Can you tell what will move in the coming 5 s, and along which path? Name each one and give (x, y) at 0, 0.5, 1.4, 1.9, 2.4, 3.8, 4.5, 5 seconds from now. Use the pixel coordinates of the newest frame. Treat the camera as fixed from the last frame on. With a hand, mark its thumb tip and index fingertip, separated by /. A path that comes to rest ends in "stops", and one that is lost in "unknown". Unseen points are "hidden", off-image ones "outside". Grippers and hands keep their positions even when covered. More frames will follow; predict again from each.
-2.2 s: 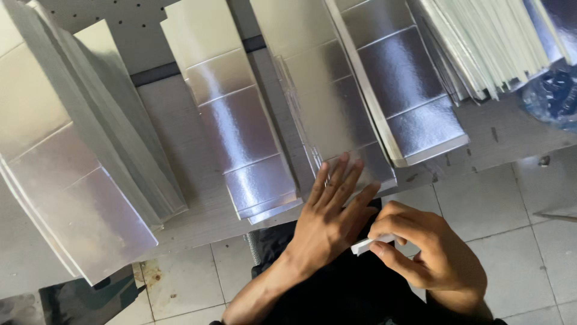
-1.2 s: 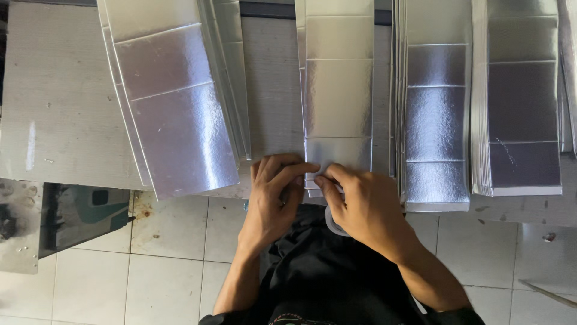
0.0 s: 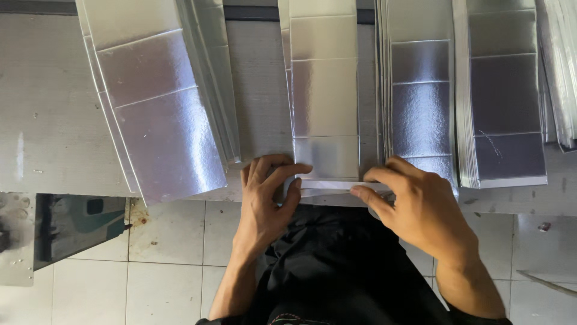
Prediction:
white tape roll: (382, 200) (380, 208) (379, 214) (432, 257) (497, 254) (320, 218) (359, 207) (386, 199)
creased silver cardboard sheet: (325, 78) (325, 78) (325, 78) (325, 78) (335, 69) (419, 88) stops
left hand: (297, 182)/(309, 169) (300, 183)/(311, 168) (354, 176)/(369, 138) (360, 173)/(370, 137) (381, 177)/(395, 153) (286, 178)/(301, 169) (296, 182)/(304, 170) (297, 182)/(308, 171)
right hand: (355, 193)/(368, 181) (355, 182)/(371, 184) (371, 175)/(369, 186) (436, 280)/(419, 248) (551, 283)/(498, 214) (303, 178)/(308, 186) (308, 191)/(323, 171) (356, 187)/(378, 187)

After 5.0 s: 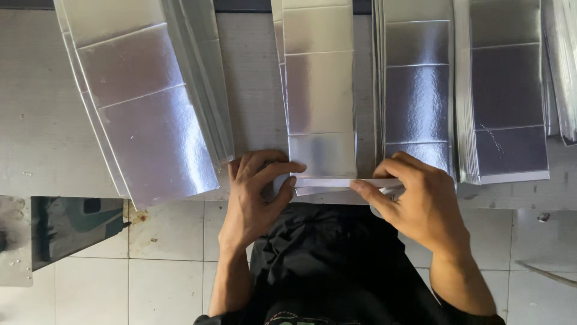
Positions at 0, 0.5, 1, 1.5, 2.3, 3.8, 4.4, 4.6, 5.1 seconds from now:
white tape roll: (384, 197) (387, 193) (385, 194) (385, 195) (404, 249) (358, 229) (330, 225) (331, 225) (354, 212)
left hand: (292, 181)/(303, 169) (294, 181)/(304, 169) (304, 177)/(311, 168) (298, 174)/(309, 157) (357, 172)/(360, 131) (281, 176)/(299, 165) (284, 181)/(299, 170) (294, 180)/(299, 170) (294, 179)/(300, 170)
right hand: (353, 185)/(376, 184) (351, 177)/(380, 186) (352, 179)/(379, 186) (354, 179)/(376, 185) (373, 246)/(408, 257) (343, 199)/(343, 204) (306, 180)/(315, 186) (307, 179)/(315, 186) (324, 191)/(335, 167)

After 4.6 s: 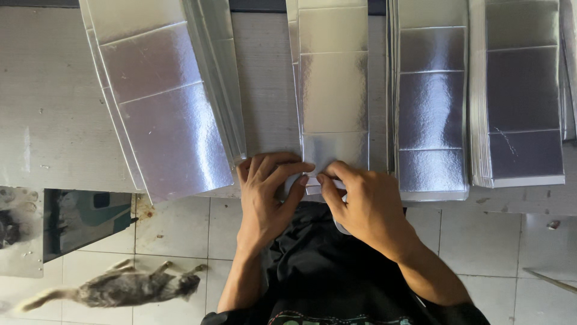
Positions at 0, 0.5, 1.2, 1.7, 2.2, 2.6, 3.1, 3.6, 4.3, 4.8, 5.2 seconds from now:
white tape roll: (342, 224) (365, 211) (399, 192) (398, 193) (395, 206) (394, 207) (451, 267) (495, 283) (430, 224) (337, 219) (338, 219)
creased silver cardboard sheet: (334, 74) (334, 74) (334, 74) (334, 74) (334, 74) (334, 74) (334, 74) (415, 76) (434, 88) stops
left hand: (306, 178)/(311, 168) (306, 177)/(313, 168) (309, 177)/(315, 168) (336, 175)/(334, 143) (338, 174)/(349, 147) (371, 170)/(379, 130) (361, 184)/(386, 151) (442, 199)/(481, 184) (360, 180)/(376, 174) (292, 179)/(309, 169) (296, 178)/(310, 169)
right hand: (319, 178)/(327, 184) (336, 189)/(347, 166) (365, 176)/(394, 184) (368, 175)/(392, 185) (376, 169)/(386, 185) (386, 171)/(388, 185) (455, 308)/(432, 256) outside/(486, 259) (425, 216)/(423, 231) (321, 179)/(325, 190) (319, 178)/(325, 187)

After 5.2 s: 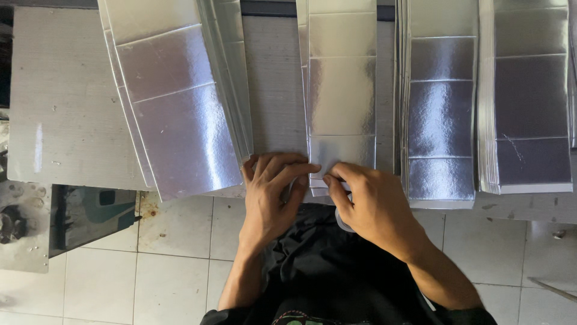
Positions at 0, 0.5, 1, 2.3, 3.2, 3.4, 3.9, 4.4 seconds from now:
white tape roll: (344, 220) (373, 208) (402, 194) (398, 197) (457, 253) (467, 259) (497, 249) (505, 267)
creased silver cardboard sheet: (343, 77) (343, 77) (343, 77) (343, 77) (343, 77) (343, 77) (347, 68) (444, 86)
left hand: (304, 178)/(318, 170) (313, 178)/(320, 172) (314, 178)/(322, 171) (315, 174)/(319, 160) (380, 173)/(384, 135) (387, 179)/(387, 138) (383, 189)/(389, 164) (475, 209)/(488, 198)
right hand: (327, 179)/(332, 188) (321, 189)/(328, 167) (375, 183)/(391, 184) (372, 183)/(387, 187) (460, 315)/(452, 258) (482, 315)/(475, 241) (517, 301)/(515, 194) (548, 299)/(482, 246)

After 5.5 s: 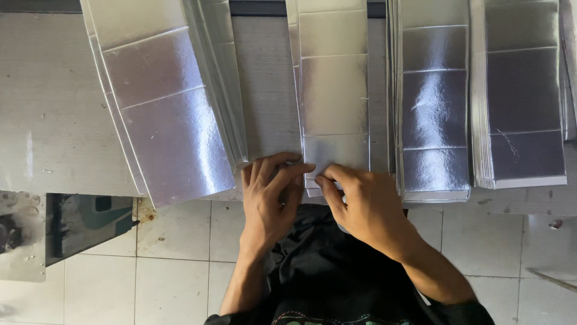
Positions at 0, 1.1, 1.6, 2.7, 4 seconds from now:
white tape roll: (343, 223) (398, 196) (396, 195) (386, 211) (494, 268)
creased silver cardboard sheet: (335, 76) (335, 76) (335, 76) (335, 76) (379, 65)
left hand: (300, 177)/(313, 169) (309, 179)/(315, 170) (310, 180)/(318, 170) (346, 175)/(360, 150) (432, 184)/(446, 164)
right hand: (318, 179)/(327, 189) (366, 190)/(384, 184) (368, 182)/(385, 188) (379, 177)/(377, 185) outside/(474, 224)

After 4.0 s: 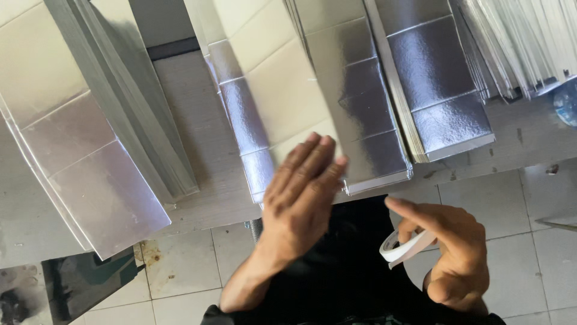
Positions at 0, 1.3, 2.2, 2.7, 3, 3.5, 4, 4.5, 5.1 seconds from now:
white tape roll: (406, 246) (279, 229) (329, 195) (332, 207) (330, 209) (331, 206) (330, 207) (389, 221) (456, 225)
creased silver cardboard sheet: (281, 77) (350, 80) stops
creased silver cardboard sheet: (234, 101) (234, 101) (234, 101) (234, 101) (234, 101) (234, 101) (234, 101) (234, 101) (265, 74)
left hand: (341, 178)/(342, 158) (235, 197)/(245, 185) (248, 199)/(251, 187) (249, 199)/(254, 186) (290, 188)/(275, 162) (236, 198)/(232, 172) (302, 179)/(302, 137) (303, 184)/(301, 146) (299, 176)/(310, 163)
right hand: (444, 299)/(393, 205) (253, 194)/(265, 200) (300, 194)/(314, 184) (304, 185)/(324, 184) (305, 186)/(323, 184) (303, 184)/(325, 186) (317, 172)/(323, 182) (400, 219)/(392, 206) (515, 236)/(473, 175)

